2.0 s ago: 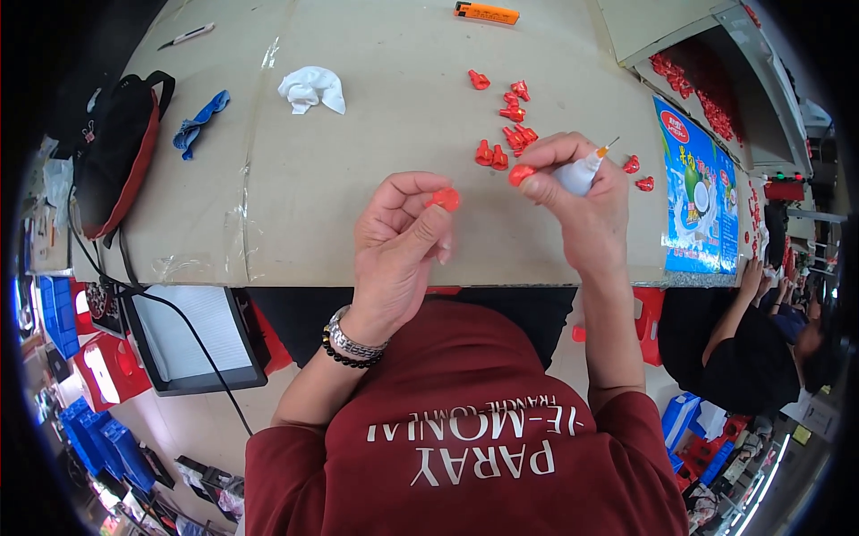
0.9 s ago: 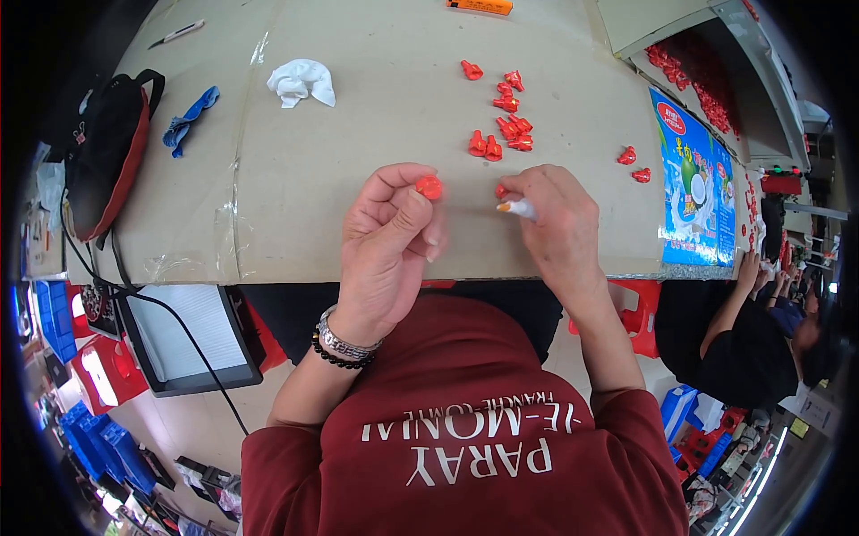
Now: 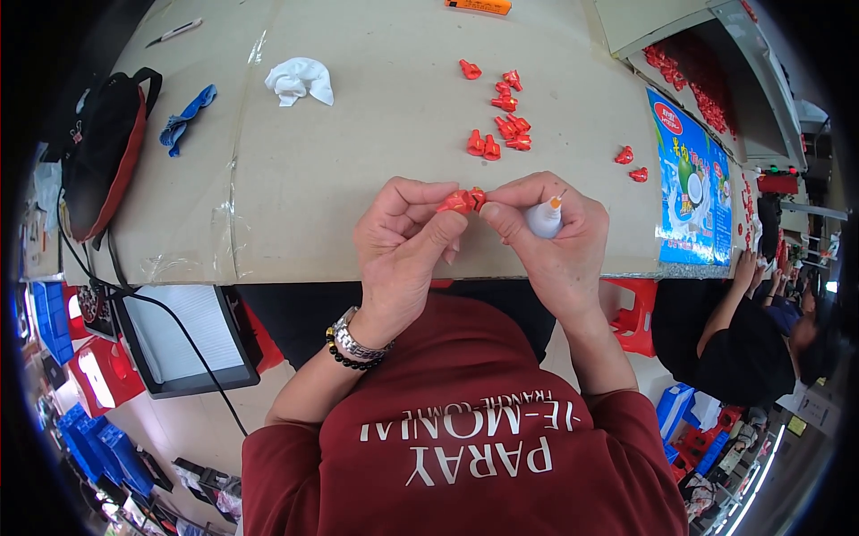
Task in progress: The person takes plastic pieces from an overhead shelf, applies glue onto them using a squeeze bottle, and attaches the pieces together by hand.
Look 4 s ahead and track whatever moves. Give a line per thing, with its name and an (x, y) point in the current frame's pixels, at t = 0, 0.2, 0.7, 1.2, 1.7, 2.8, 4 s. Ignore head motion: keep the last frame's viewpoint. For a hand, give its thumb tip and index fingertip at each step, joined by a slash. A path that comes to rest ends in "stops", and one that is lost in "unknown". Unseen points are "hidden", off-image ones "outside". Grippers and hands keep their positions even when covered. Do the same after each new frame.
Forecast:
red plastic piece: (456, 204) (458, 204) (463, 211) (469, 216) (471, 218) (460, 200) (463, 206)
white glue squeeze bottle with orange nozzle: (544, 218) (540, 228) (544, 221) (535, 227) (531, 229) (529, 221) (517, 224)
left hand: (456, 214)/(450, 191) (457, 218)/(451, 195) (465, 224)/(457, 204) (468, 227)/(462, 211) (471, 230)/(465, 215) (454, 206)/(461, 209) (456, 204)/(457, 216)
right hand: (487, 207)/(497, 202) (483, 216)/(498, 203) (492, 218)/(501, 215) (483, 224)/(498, 219) (483, 227)/(501, 218) (488, 208)/(490, 196) (481, 212)/(485, 204)

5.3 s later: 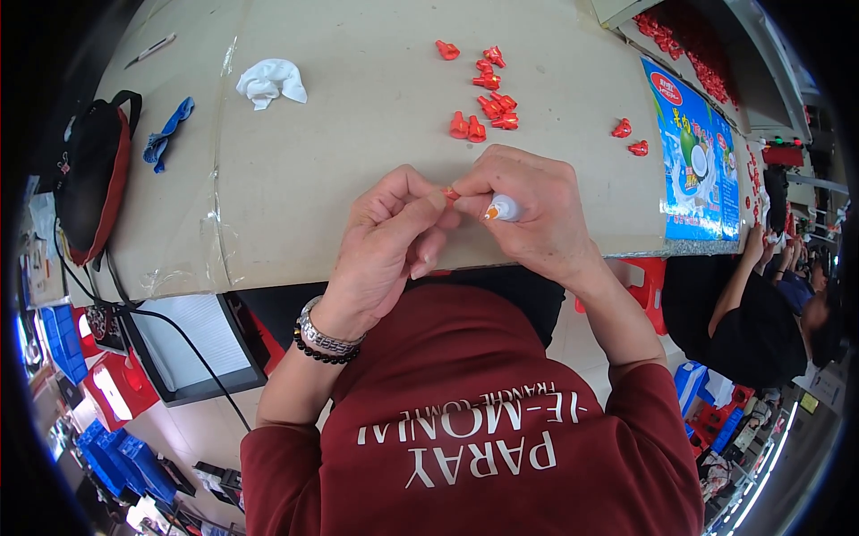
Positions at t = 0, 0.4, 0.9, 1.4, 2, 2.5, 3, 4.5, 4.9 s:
red plastic piece: (455, 196) (453, 194) (453, 192) (453, 192) (472, 195) (471, 203) (466, 208) (473, 202) (467, 206)
white glue squeeze bottle with orange nozzle: (503, 208) (502, 206) (500, 205) (500, 204) (531, 193) (527, 195) (528, 219) stops
left hand: (436, 195)/(437, 205) (435, 194)/(436, 204) (434, 191)/(435, 205) (436, 190)/(436, 204) (444, 211)/(445, 195) (448, 214)/(450, 201) (442, 211)/(447, 198) (450, 220)/(442, 199) (444, 212)/(451, 197)
right hand: (463, 199)/(465, 188) (467, 197)/(467, 189) (473, 196)/(465, 186) (469, 195)/(466, 186) (468, 202)/(471, 181) (464, 211)/(469, 194) (479, 202)/(478, 198) (468, 217)/(479, 194) (470, 219)/(474, 201)

